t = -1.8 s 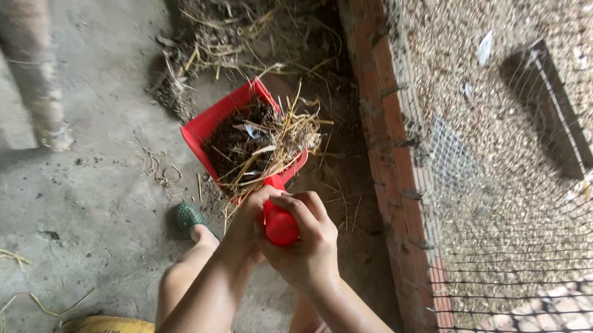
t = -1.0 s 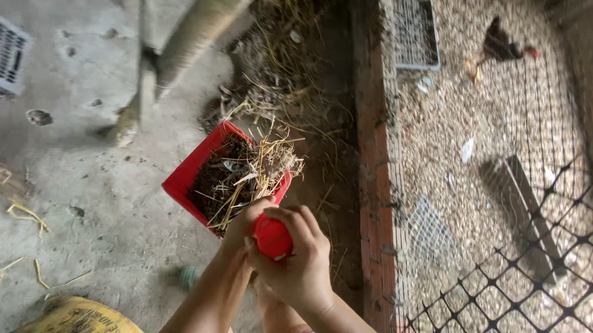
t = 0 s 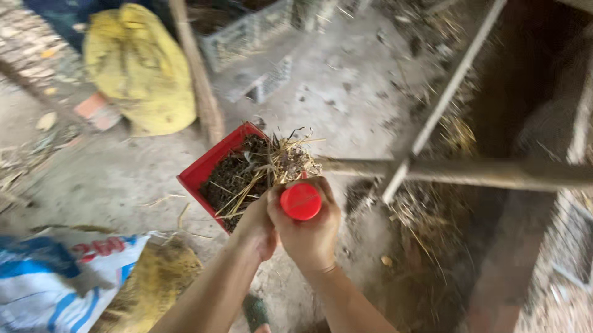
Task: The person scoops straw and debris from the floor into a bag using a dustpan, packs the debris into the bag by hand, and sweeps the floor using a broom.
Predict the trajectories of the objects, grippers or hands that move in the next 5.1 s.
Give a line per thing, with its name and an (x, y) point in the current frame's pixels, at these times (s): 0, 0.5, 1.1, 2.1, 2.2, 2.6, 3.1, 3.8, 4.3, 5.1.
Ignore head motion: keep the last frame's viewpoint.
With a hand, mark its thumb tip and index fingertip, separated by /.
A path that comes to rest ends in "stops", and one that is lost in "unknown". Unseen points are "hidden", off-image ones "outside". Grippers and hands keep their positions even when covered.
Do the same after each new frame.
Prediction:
red long-handled dustpan: (241, 183) (131, 149) outside outside outside hidden hidden hidden outside outside
white sack with blue print: (60, 282) (60, 282) (60, 282) outside outside outside outside outside outside outside
clump of straw and dirt: (250, 176) (164, 155) (63, 80) outside outside outside outside outside outside outside
left hand: (278, 187)/(295, 187) (179, 123)/(207, 117) outside outside outside outside outside outside outside outside
right hand: (275, 195)/(289, 190) (157, 109)/(172, 103) outside unknown

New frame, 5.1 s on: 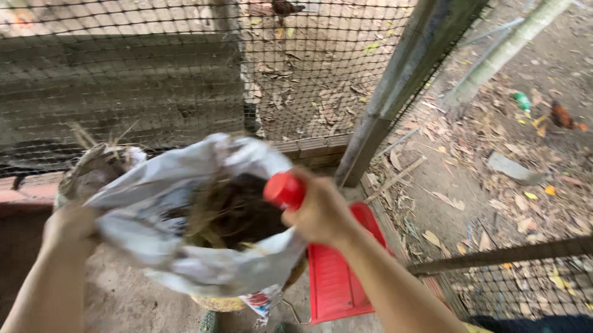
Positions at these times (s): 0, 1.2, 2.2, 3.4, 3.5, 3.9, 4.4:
red long-handled dustpan: (341, 268) (372, 290) outside outside outside outside outside
white sack with blue print: (204, 222) (255, 221) (255, 221) hidden hidden hidden hidden
clump of straw and dirt: (232, 213) (257, 215) hidden hidden hidden hidden hidden
left hand: (106, 202)/(108, 202) (223, 195)/(209, 155) outside outside outside outside outside
right hand: (286, 211)/(280, 183) (377, 229)/(398, 216) outside outside outside outside outside

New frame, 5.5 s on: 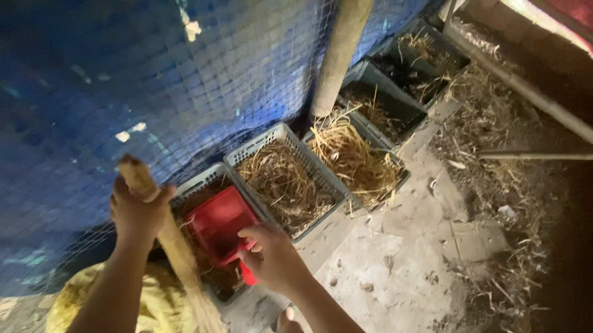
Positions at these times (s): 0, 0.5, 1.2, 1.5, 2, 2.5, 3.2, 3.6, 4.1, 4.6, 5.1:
straw broom: (176, 245) (169, 244) (218, 301) outside outside outside outside outside outside outside outside
left hand: (173, 188)/(118, 175) (154, 198)/(132, 193) (243, 300)/(223, 277) outside outside outside (530, 290)/(531, 278) (566, 258)/(547, 276) outside/(591, 209) (579, 201)/(560, 218) outside
right hand: (241, 253)/(243, 235) (252, 224)/(252, 209) outside/(255, 288) outside outside outside outside outside outside outside outside

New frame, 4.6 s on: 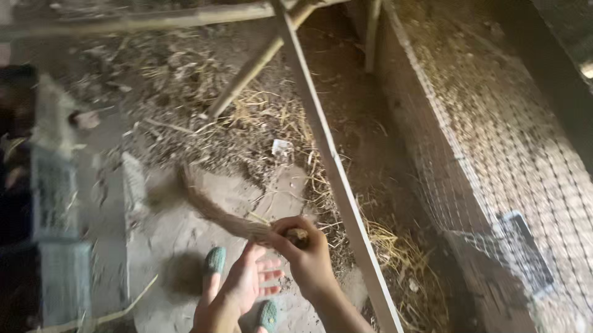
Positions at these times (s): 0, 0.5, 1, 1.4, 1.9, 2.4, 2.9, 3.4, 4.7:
straw broom: (241, 226) (205, 162) (188, 197) (230, 233) (282, 269) (268, 260) (136, 180) (194, 186) (242, 218)
left hand: (253, 241)/(268, 249) (222, 175)/(230, 183) (218, 232)/(218, 237) (237, 275)/(235, 282) outside (262, 332)/(255, 313) (150, 205)/(156, 215) (198, 226)/(196, 233) (216, 297)/(216, 288)
right hand: (270, 237)/(274, 231) (266, 184)/(271, 177) (201, 225)/(219, 220) (210, 291)/(220, 276) outside outside (126, 204)/(129, 222) (168, 234)/(183, 226) unknown

